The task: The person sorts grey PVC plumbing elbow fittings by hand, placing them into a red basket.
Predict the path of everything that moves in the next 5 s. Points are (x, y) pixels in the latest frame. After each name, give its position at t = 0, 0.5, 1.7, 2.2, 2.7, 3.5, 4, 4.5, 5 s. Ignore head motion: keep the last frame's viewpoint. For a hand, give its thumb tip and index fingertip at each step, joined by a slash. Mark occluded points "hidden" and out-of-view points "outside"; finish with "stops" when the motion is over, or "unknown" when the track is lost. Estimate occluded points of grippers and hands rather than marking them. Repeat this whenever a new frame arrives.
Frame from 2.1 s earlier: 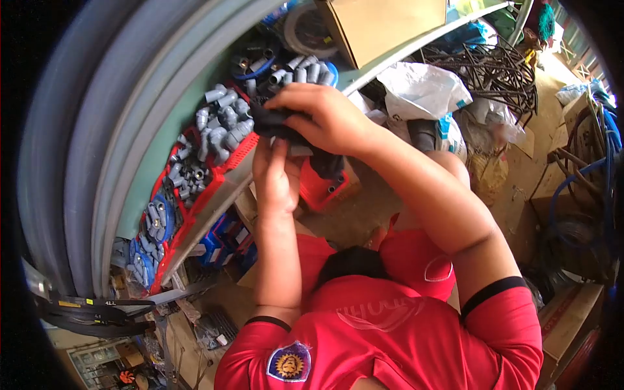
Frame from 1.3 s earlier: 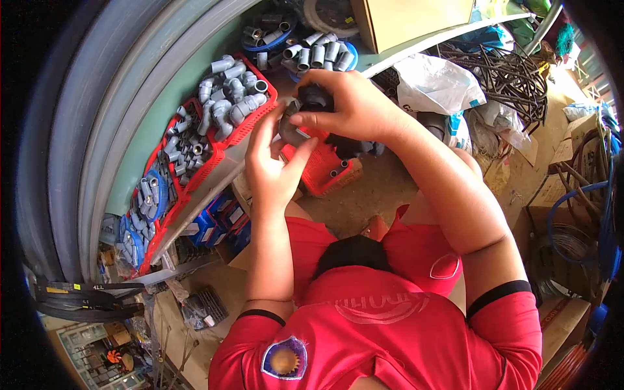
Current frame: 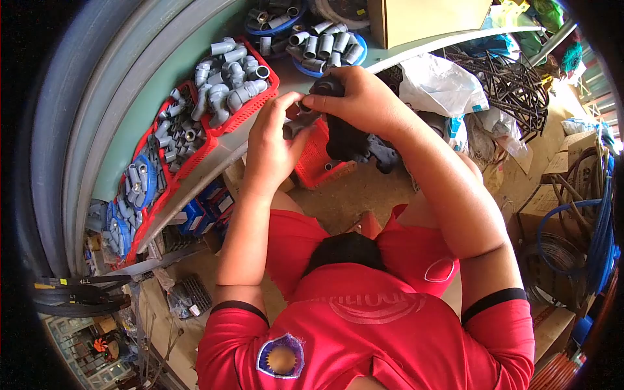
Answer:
black cloth: (346, 135) (327, 135) (373, 107) (389, 100) (404, 90) (398, 91) (397, 92) (396, 86) (385, 81)
grey PVC elbow fitting: (300, 120) (285, 105) (305, 156) (317, 168) stops
left hand: (306, 122)/(298, 94) (274, 113)/(262, 99) (308, 170)/(302, 151) (319, 179)/(317, 168) (322, 171)/(314, 175) (320, 172)/(317, 174) (318, 176)/(318, 170) (329, 181)/(321, 163) (326, 179)/(323, 166)
right hand: (312, 101)/(327, 91) (303, 98)/(318, 93) (352, 47)/(354, 58) (369, 33)/(371, 47) (392, 20)/(393, 31) (384, 22)/(385, 31) (382, 19)/(383, 29) (385, 21)/(383, 31) (371, 15)/(374, 25)

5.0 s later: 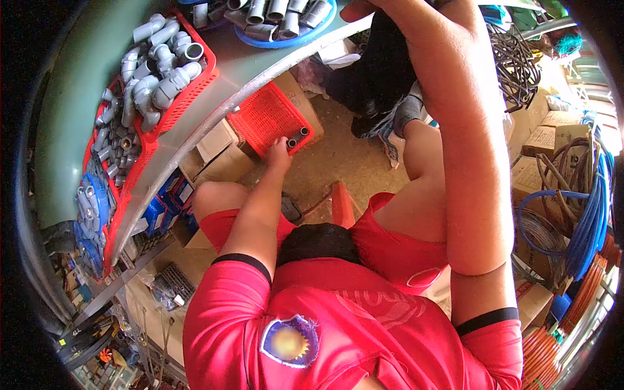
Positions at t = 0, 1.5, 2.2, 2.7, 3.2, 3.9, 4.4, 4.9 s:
black cloth: (374, 73) (370, 69) (374, 70) (360, 72) (348, 74) (344, 62) stops
left hand: (290, 155)/(285, 141) (290, 157)/(274, 138) (285, 155)/(277, 139) (279, 155)/(272, 132) (266, 159)/(267, 144) (266, 150)/(268, 152) (266, 148)/(268, 153) (274, 159)/(270, 149)

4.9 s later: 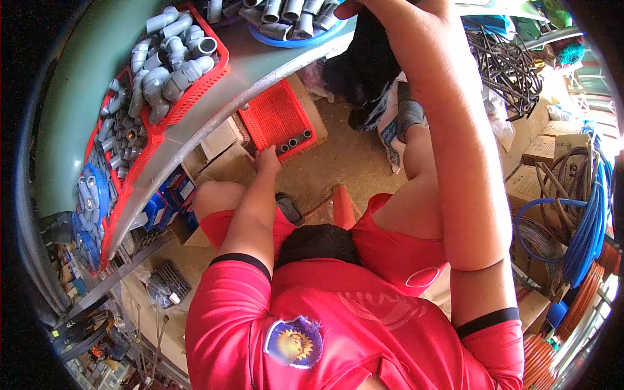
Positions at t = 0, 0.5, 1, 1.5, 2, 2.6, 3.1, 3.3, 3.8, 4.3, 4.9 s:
black cloth: (365, 66) (356, 65) (299, 85) (259, 142) (189, 159) (271, 138) (234, 116) (190, 141) (173, 173) (214, 155) (234, 188)
left hand: (278, 159)/(274, 150) (277, 153)/(269, 130) (317, 131)/(290, 81) (162, 168)/(178, 109) (158, 237)/(136, 114) (189, 192)/(185, 128) (210, 169)/(224, 99) (147, 225)/(161, 120) (116, 242)/(121, 146) (133, 180)/(125, 156) (121, 216)/(94, 151)
right hand: outside outside outside (310, 58)/outside (255, 175)/(250, 132) (320, 58)/(284, 70) (286, 209)/(284, 157) (295, 182)/(300, 141) (258, 156)/(273, 140) (273, 99)/(292, 78) (345, 69)/(335, 14)

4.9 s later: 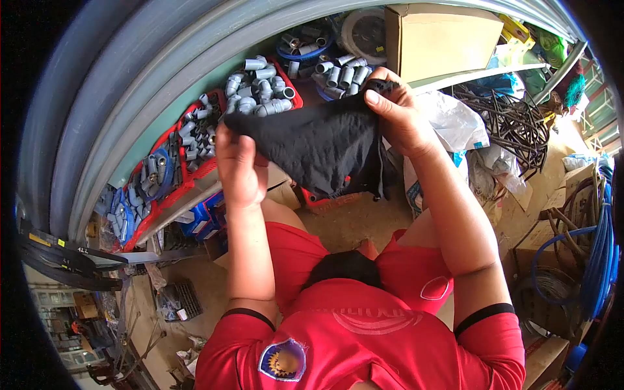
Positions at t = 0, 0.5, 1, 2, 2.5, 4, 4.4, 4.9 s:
black cloth: (320, 141) (328, 146) (340, 168) (321, 106) (329, 112) (401, 120) (382, 106) (368, 106)
grey PVC elbow fitting: hidden hidden hidden (171, 143) (307, 128) (379, 116) (335, 91) (337, 112)
left hand: (250, 139)/(238, 108) (311, 142)/(269, 87) (225, 144)/(224, 135) (166, 141)/(159, 134) (316, 138)/(306, 110) (371, 148)/(357, 146) (347, 134)/(349, 124) (316, 108)/(327, 98)
right hand: (368, 97)/(367, 81) (393, 100)/(325, 125) (333, 142)/(333, 149) (334, 123)/(335, 115) (320, 128)/(345, 69) (377, 85)/(381, 89) (349, 98)/(358, 70) (373, 97)/(370, 81)

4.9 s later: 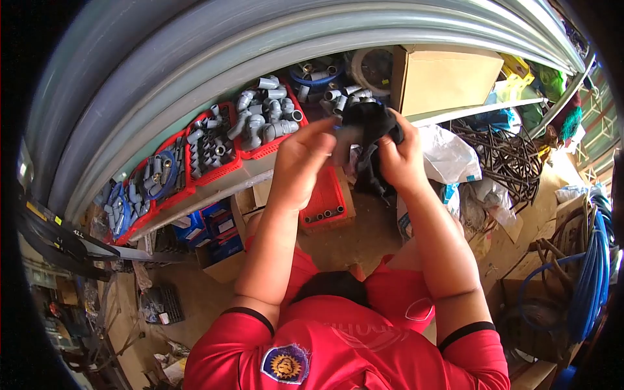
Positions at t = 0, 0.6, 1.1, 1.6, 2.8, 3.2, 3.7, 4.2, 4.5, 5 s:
black cloth: (371, 136) (361, 154) (379, 159) (382, 153) (424, 149) (438, 149) (456, 149) (447, 150) (443, 150) (419, 122)
grey PVC elbow fitting: (343, 139) (333, 138) (357, 151) (362, 162) (325, 189) (326, 197) (332, 206) stops
left hand: (326, 135)/(336, 127) (326, 140)/(329, 123) (360, 166)/(355, 138) (359, 174)/(354, 151) (324, 194)/(321, 189) (322, 200)/(322, 196) (329, 205)/(331, 202) (328, 206)/(334, 201) (327, 202)/(331, 198) (327, 198)/(331, 193)
right hand: (376, 129)/(375, 114) (364, 133)/(362, 108) (398, 118)/(377, 113) (403, 122)/(383, 114) (468, 111)/(446, 102) (484, 114)/(455, 99) (494, 117)/(473, 104) (478, 110)/(456, 101) (476, 109)/(454, 100) (466, 100)/(443, 82)

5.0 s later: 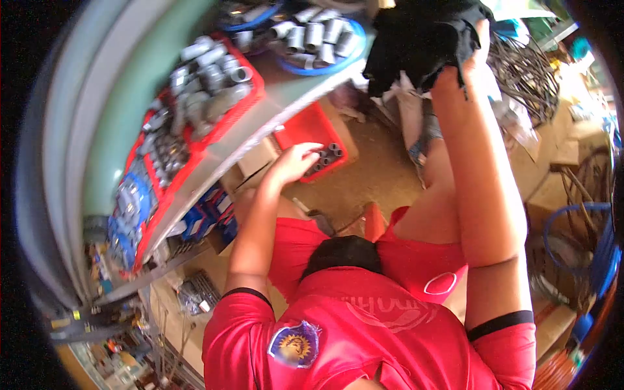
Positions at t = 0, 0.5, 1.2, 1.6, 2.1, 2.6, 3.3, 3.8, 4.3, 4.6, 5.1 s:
black cloth: (421, 44) (377, 34) (317, 59) (231, 178) (288, 183) (292, 181) (315, 157) (310, 225) (327, 168) (284, 186) (277, 191)
grey PVC elbow fitting: hidden (146, 146) (142, 155) (212, 173) (241, 168) (257, 198) (266, 207) (254, 193) (240, 185) (236, 194) (227, 188)
left hand: (316, 156)/(320, 147) (145, 153)/(138, 145) (122, 174)/(137, 157) (198, 179)/(227, 145) (229, 179)/(253, 150) (277, 197)/(270, 185) (290, 214)/(258, 175) (277, 206)/(281, 179) (254, 195)/(252, 170) (251, 195)/(265, 163) (229, 179)/(251, 156)
right hand: (494, 11)/outside (434, 4)/outside (358, 4)/(281, 13) (235, 185)/(218, 145) (263, 143)/(264, 126) (254, 146)/(249, 130) (289, 109)/(281, 102) (297, 228)/(253, 151) (329, 99)/(280, 73) (272, 165)/(267, 135) (266, 174)/(254, 104)

